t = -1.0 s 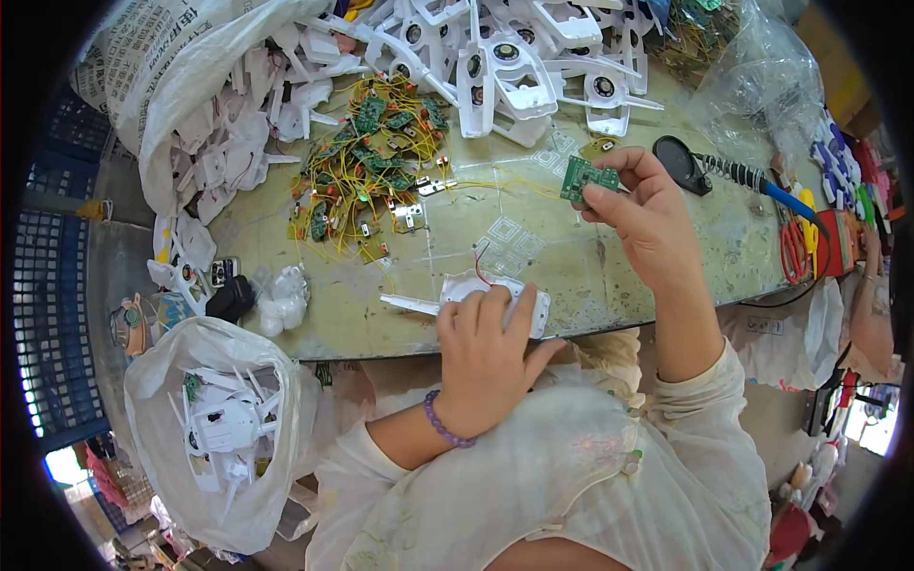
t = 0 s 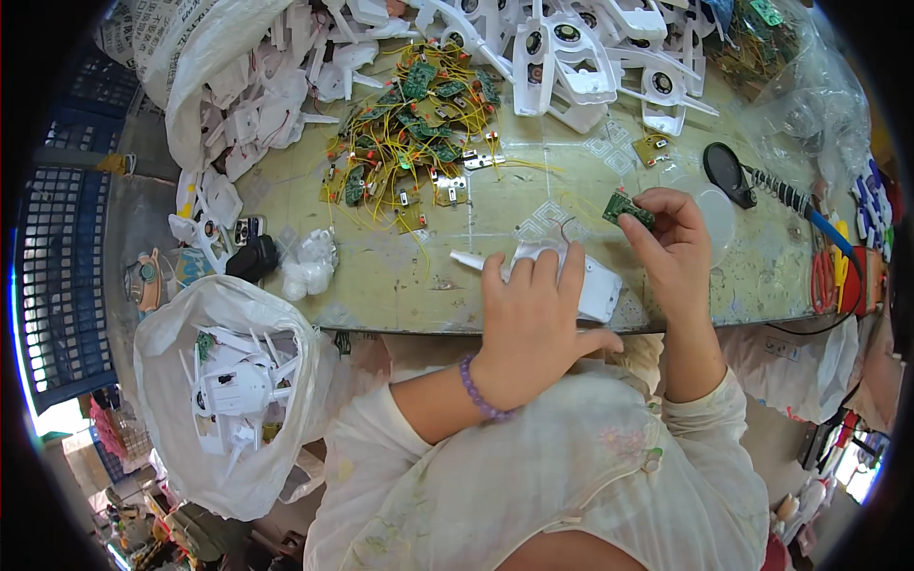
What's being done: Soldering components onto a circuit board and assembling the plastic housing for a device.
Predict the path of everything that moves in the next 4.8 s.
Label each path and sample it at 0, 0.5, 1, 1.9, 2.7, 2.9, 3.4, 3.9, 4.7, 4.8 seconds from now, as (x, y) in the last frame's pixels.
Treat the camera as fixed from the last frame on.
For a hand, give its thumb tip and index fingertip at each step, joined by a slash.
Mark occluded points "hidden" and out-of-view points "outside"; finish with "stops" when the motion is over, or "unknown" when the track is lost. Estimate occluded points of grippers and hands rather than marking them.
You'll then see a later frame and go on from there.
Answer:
green circuit board: (628, 213) (593, 240) (575, 250) (580, 248) (580, 248) (579, 250) (569, 242) stops
white plastic housing with antenna: (546, 271) (499, 245) (492, 250) (483, 213) stops
blue and black soldering iron: (808, 211) (808, 211) (808, 211) (808, 211) (808, 211) (808, 211) (811, 219) (773, 319) (651, 319) (650, 319)
left hand: (617, 342)/(579, 249) (476, 320)/(520, 247) (531, 265)/(530, 240) (540, 272)/(548, 255) (543, 277)/(550, 263) (546, 279)/(548, 266) (538, 283)/(538, 272) (542, 265)/(541, 255) stops
right hand: (624, 222)/(642, 201) (589, 256)/(598, 236) (584, 270)/(588, 246) (562, 269)/(571, 262) (570, 298)/(591, 271) (577, 270)/(596, 240) (820, 225)/(824, 232) (810, 355)/(802, 331) (676, 377)/(676, 346) (674, 378)/(675, 346)

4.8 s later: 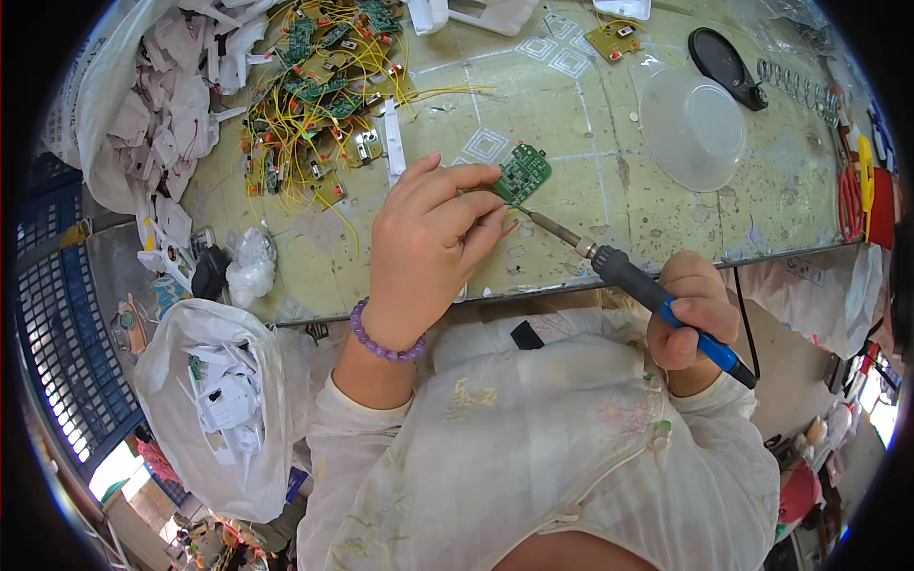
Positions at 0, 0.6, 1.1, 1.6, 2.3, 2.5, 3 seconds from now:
blue and black soldering iron: (631, 280) (631, 279) (627, 279) (624, 280) (620, 286) (639, 280) (676, 257)

